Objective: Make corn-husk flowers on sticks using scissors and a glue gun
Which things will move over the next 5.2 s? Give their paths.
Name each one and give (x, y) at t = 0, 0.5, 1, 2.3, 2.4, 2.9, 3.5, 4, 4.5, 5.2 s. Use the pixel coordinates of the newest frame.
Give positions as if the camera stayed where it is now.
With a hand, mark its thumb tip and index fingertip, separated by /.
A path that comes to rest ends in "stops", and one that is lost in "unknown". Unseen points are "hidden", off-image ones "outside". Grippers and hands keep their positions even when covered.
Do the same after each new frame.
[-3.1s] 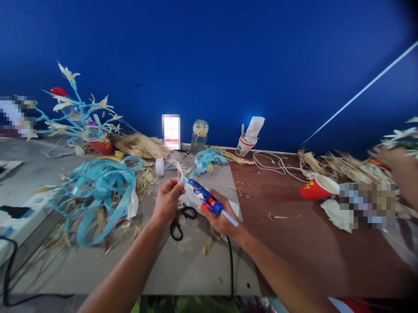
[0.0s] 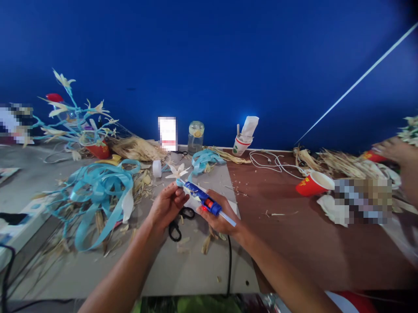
blue hot glue gun: (204, 199) (221, 189) (224, 193) stops
corn-husk flower on a stick: (178, 173) (176, 173) (178, 174) (191, 180) (190, 180) (187, 187) (187, 189) (180, 185) (179, 182) (180, 181)
left hand: (180, 185)/(177, 190) (179, 184)/(176, 185) (181, 185)/(178, 185) (183, 186)/(185, 181) (183, 186)/(185, 182) (185, 191)/(187, 188) (186, 197)/(188, 193) (184, 191)/(184, 188) (183, 186)/(182, 186) (187, 188)/(189, 186)
right hand: (199, 208)/(205, 207) (221, 197)/(226, 193) (222, 192)/(223, 185) (190, 185)/(186, 186) (189, 187)/(185, 188) (185, 198)/(181, 196) (186, 200)/(186, 200) (189, 194)/(185, 194) (185, 196)/(185, 193) (185, 190)/(189, 188)

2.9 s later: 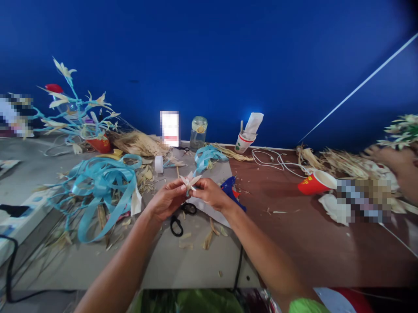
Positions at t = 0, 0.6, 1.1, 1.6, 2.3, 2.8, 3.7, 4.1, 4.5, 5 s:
corn-husk flower on a stick: (189, 183) (189, 185) (182, 181) (182, 178) (183, 177) (179, 177) (178, 176) (179, 177) (177, 178) (182, 176)
right hand: (188, 194)/(183, 192) (188, 196)/(188, 196) (191, 190)/(187, 190) (187, 192)/(187, 189) (188, 186)/(192, 184) (192, 181)/(194, 184) (191, 182)/(192, 190) (189, 185)/(192, 192) (185, 192)/(193, 196) (192, 185)/(201, 193)

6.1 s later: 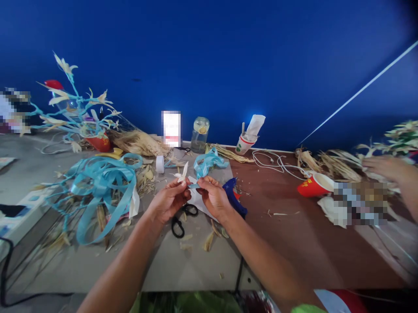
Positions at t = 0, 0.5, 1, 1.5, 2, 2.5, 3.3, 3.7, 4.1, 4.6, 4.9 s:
corn-husk flower on a stick: (183, 176) (182, 178) (180, 179) (177, 176) (183, 174) (191, 170) (182, 176) (178, 177) (180, 176) (175, 173) (176, 173)
left hand: (188, 184)/(188, 184) (190, 185)/(185, 188) (191, 189)/(183, 195) (190, 182)/(182, 188) (193, 181)/(188, 186) (185, 178)/(187, 176) (193, 184)/(187, 185) (189, 182)/(183, 187) (190, 184)/(183, 186) (182, 180)/(174, 184) (180, 180)/(174, 184)
right hand: (199, 180)/(209, 189) (195, 182)/(203, 190) (193, 185)/(203, 191) (189, 191)/(199, 198) (189, 189)/(200, 196) (196, 184)/(200, 190) (191, 189)/(200, 196) (192, 187)/(199, 192) (195, 187)/(202, 190) (207, 177)/(206, 180) (176, 226)/(180, 215)

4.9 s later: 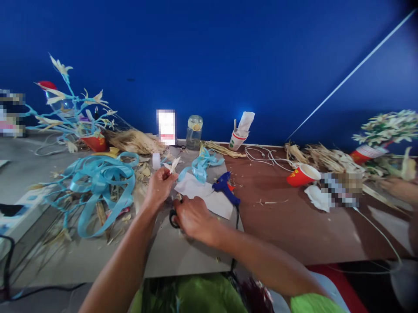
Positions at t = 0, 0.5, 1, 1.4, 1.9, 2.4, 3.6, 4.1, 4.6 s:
corn-husk flower on a stick: (172, 168) (169, 166) (170, 167) (169, 166) (175, 167) (176, 168) (179, 171) (183, 172) (184, 173)
black-handled scissors: (175, 214) (199, 205) stops
left hand: (177, 175)/(171, 179) (174, 173)/(168, 177) (179, 172)/(170, 177) (179, 172)/(171, 175) (184, 174)/(174, 178) (185, 175)/(175, 179) (187, 176)/(178, 180) (190, 178)/(182, 182) (191, 178)/(184, 182)
right hand: (174, 218)/(177, 208) (206, 213)/(200, 210) (197, 214)/(193, 205) (195, 213)/(192, 208) (191, 214)/(189, 205) (193, 213)/(189, 205) (193, 216)/(192, 210) (196, 213)/(194, 208) (193, 214)/(193, 208)

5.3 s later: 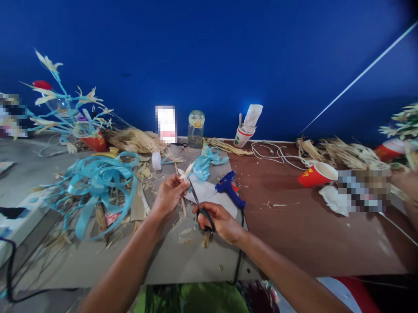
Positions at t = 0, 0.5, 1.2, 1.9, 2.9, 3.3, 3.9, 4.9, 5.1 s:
right hand: (196, 216)/(195, 214) (199, 212)/(195, 213) (193, 217)/(192, 213) (198, 213)/(193, 211) (191, 221)/(192, 216) (204, 214)/(194, 215) (215, 215)/(198, 217) (200, 216)/(192, 212) (205, 214)/(191, 213)

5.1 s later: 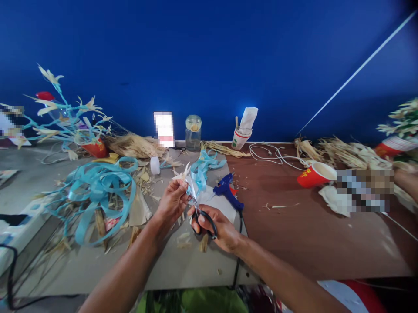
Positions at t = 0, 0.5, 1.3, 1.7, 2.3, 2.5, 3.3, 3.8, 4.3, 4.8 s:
corn-husk flower on a stick: (183, 177) (183, 176) (183, 178) (184, 180) (184, 181) (185, 183) (168, 170) (166, 170) (172, 172) (174, 173)
black-handled scissors: (198, 211) (199, 211) (197, 213) (198, 210) (198, 212) (202, 209) (202, 198) (189, 215) (188, 222) (188, 222)
left hand: (189, 184)/(182, 187) (190, 183)/(183, 186) (190, 185)/(183, 188) (192, 187)/(186, 189) (192, 188)/(187, 190) (196, 191)/(191, 194) (176, 177)/(168, 183) (175, 178)/(167, 182) (180, 181)/(171, 183) (182, 181)/(173, 183)
right hand: (201, 218)/(188, 217) (199, 220)/(194, 220) (191, 230)/(194, 222) (193, 225)/(193, 217) (190, 227)/(195, 220) (192, 222)/(196, 217) (202, 206)/(207, 197) (195, 223)/(197, 216) (183, 186)/(185, 188) (183, 186)/(185, 189)

